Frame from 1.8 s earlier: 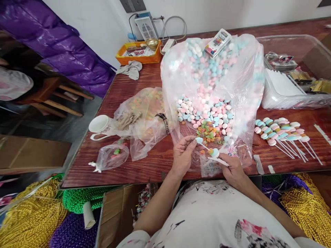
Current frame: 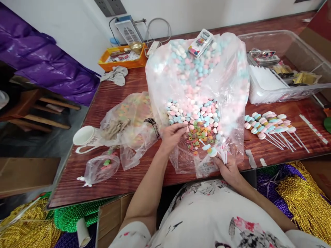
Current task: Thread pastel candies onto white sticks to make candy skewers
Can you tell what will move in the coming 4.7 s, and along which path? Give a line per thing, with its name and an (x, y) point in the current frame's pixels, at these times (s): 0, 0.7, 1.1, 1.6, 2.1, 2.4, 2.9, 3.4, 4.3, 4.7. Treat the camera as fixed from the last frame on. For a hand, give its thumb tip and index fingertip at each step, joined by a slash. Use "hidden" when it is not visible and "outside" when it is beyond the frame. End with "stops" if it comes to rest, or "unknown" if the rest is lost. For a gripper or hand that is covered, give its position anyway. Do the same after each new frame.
candy skewer on white stick: (211, 151) (200, 159) (200, 158) (203, 156) (203, 154) (203, 156) (209, 157) (232, 146) (212, 154) (204, 156)
bunch of white sticks: (223, 156) (211, 168) (211, 166) (213, 164) (213, 162) (214, 164) (221, 162) (252, 153) (224, 158) (210, 164)
blue pastel candy: (206, 147) (194, 155) (194, 153) (197, 151) (197, 150) (198, 151) hidden hidden hidden hidden
pink pastel candy: (186, 129) (181, 149) (185, 148) (190, 145) (189, 146) (191, 148) (202, 155) (231, 139) (207, 150) (198, 153)
green candy ring: hidden hidden hidden hidden hidden hidden hidden (191, 147) (189, 147) (182, 146)
left hand: (188, 129)/(189, 126) (182, 152)/(181, 145) (186, 153)/(188, 146) (192, 154)/(196, 146) (185, 153)/(187, 142) (191, 155)/(195, 147) (199, 161)/(205, 154) (192, 150)/(192, 144) (191, 150)/(188, 147) (183, 149)/(179, 146)
right hand: (214, 158)/(216, 166) (208, 168)/(202, 172) (207, 166)/(203, 171) (209, 165)/(206, 171) (208, 163)/(208, 170) (209, 164)/(208, 171) (211, 164)/(209, 171) (229, 151)/(227, 156) (214, 161)/(216, 169) (211, 164)/(203, 165)

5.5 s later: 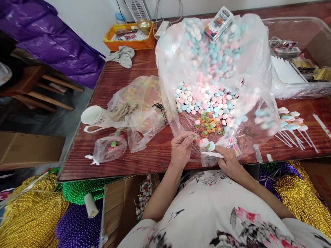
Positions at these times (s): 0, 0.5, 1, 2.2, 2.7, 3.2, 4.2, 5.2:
candy skewer on white stick: (209, 145) (211, 147) (228, 138) (221, 137) (212, 145) (213, 145) (206, 146) (202, 141)
bunch of white sticks: (214, 154) (217, 156) (247, 149) (233, 145) (219, 157) (219, 156) (221, 153) (209, 152)
pink pastel candy: (204, 143) (206, 144) (227, 134) (219, 134) (207, 144) (208, 143) (202, 143) (199, 139)
green candy ring: (196, 137) (202, 142) (226, 130) (217, 132) (204, 141) (205, 140) (199, 140) hidden
blue and white pastel candy: hidden hidden hidden (195, 115) (193, 130) (196, 133) (195, 135) (193, 135)
left hand: (196, 138)/(194, 136) (203, 143)/(204, 140) (194, 119)/(198, 114) (195, 117)/(198, 112) (196, 134)/(192, 127) (198, 138)/(195, 130) (193, 142)/(197, 136) (195, 139)/(198, 132)
right hand: (219, 155)/(210, 156) (219, 157)/(209, 155) (227, 145)/(224, 150) (224, 144)/(225, 153) (223, 156)/(213, 155) (223, 158)/(212, 153) (211, 156)/(206, 161) (218, 155)/(205, 149)

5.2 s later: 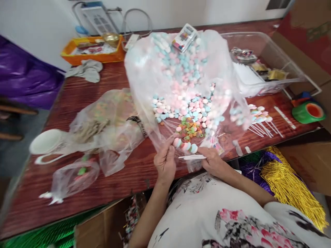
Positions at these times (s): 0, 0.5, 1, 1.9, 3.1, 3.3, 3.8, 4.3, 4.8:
candy skewer on white stick: (186, 147) (225, 130) (264, 113) stops
bunch of white sticks: (194, 157) hidden hidden (211, 146) (199, 148) (203, 148) (199, 159) (196, 158) (195, 160)
blue and white pastel candy: (177, 143) (219, 124) (260, 105) stops
left hand: (177, 147)/(180, 138) (167, 145)/(167, 138) (181, 132)/(184, 134) (163, 112)/(164, 113) (180, 144)/(178, 137) (179, 145)/(175, 138) (180, 148)/(174, 140) (179, 150)/(179, 145) (176, 153)/(181, 148)

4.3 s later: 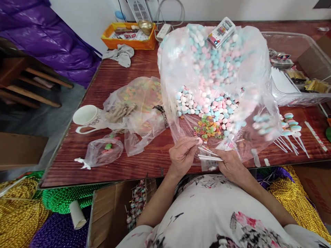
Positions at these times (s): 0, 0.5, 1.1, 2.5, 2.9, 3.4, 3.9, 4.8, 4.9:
bunch of white sticks: (211, 158) (211, 160) (214, 160) (216, 154) (211, 155) (216, 161) (237, 147) (231, 146) (231, 146)
pink pastel candy: (199, 141) (199, 141) (204, 142) (210, 147) (208, 148) (210, 149) (225, 140) (222, 142) (222, 142)
green candy ring: hidden hidden hidden (195, 131) (197, 137) (205, 144) (223, 137) (219, 139) (218, 139)
left hand: (198, 147)/(201, 142) (196, 150)/(204, 146) (202, 150)/(208, 141) (197, 135)/(196, 129) (198, 143)/(196, 137) (205, 148)/(202, 136) (204, 127)/(204, 119) (194, 134)/(194, 133) (191, 131)/(191, 128)
right hand: (220, 160)/(207, 152) (211, 162)/(200, 162) (220, 163)/(205, 152) (218, 155)/(208, 155) (219, 159)/(206, 155) (220, 159)/(208, 156) (223, 145)/(220, 148) (223, 148)/(220, 151) (222, 148)/(219, 152)

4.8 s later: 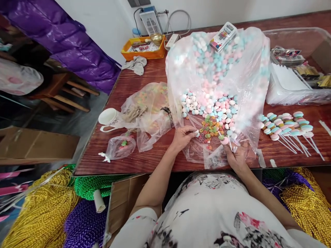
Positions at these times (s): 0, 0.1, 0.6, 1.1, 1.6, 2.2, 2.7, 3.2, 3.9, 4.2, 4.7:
bunch of white sticks: (233, 145) (233, 145) (230, 149) (227, 151) (224, 156) (212, 163) (214, 163) (212, 163) (212, 164) (210, 163) (211, 154)
pink pastel candy: (224, 141) (224, 141) (223, 142) (222, 143) (219, 145) (210, 151) (210, 151) (209, 152) (208, 151) (204, 151) (205, 145)
green candy ring: (221, 138) (220, 138) (220, 139) (218, 140) (215, 143) (204, 149) (204, 148) (204, 149) (202, 148) (199, 146) (201, 141)
white and blue pastel candy: (197, 133) (194, 129) (189, 125) (193, 131) (194, 135) (194, 141) (195, 141) (193, 140) (197, 140) (197, 138) (199, 134)
left hand: (197, 133)/(197, 131) (194, 130)/(195, 127) (191, 127)/(190, 125) (195, 132)/(195, 131) (196, 138)/(195, 132) (197, 148)/(192, 140) (197, 147)/(191, 138) (196, 146)/(189, 139) (196, 145)/(197, 143) (196, 143)/(197, 140) (197, 141)/(202, 137)
right hand: (225, 146)/(222, 150) (224, 147)/(222, 151) (224, 148)/(221, 152) (226, 150)/(218, 147) (224, 153)/(215, 146) (220, 162)/(206, 154) (220, 162)/(206, 155) (219, 162)/(205, 156) (217, 161)/(203, 156) (211, 159)/(202, 162) (210, 153)/(202, 156)

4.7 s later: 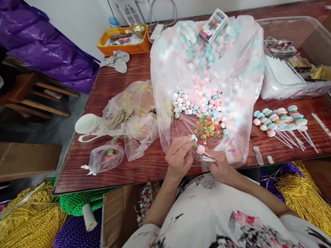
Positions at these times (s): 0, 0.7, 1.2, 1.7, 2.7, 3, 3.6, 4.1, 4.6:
bunch of white sticks: (208, 158) (215, 160) (229, 149) (225, 148) (207, 155) (209, 154) (219, 156) (223, 148) (221, 151)
pink pastel candy: (201, 149) (207, 149) (220, 143) (219, 142) (206, 148) (205, 148) (214, 148) (217, 142) (215, 143)
white and blue pastel candy: (194, 138) (203, 146) (216, 137) (214, 137) (198, 144) (201, 143) (210, 145) (213, 136) (210, 139)
orange candy ring: hidden hidden hidden (202, 136) (192, 142) (196, 141) (206, 144) (210, 133) (206, 136)
left hand: (192, 146)/(197, 142) (202, 154)/(207, 142) (200, 141)/(205, 130) (199, 143)/(204, 142) (194, 143)/(190, 139) (194, 146)/(196, 141) (205, 146)/(195, 131) (180, 119)/(183, 117) (191, 143)/(193, 139)
right hand: (207, 158)/(199, 161) (213, 159)/(203, 157) (220, 148)/(219, 156) (223, 148)/(214, 146) (217, 160)/(203, 153) (212, 158)/(200, 153) (217, 158)/(207, 155) (220, 148)/(214, 149) (220, 151)/(212, 148)

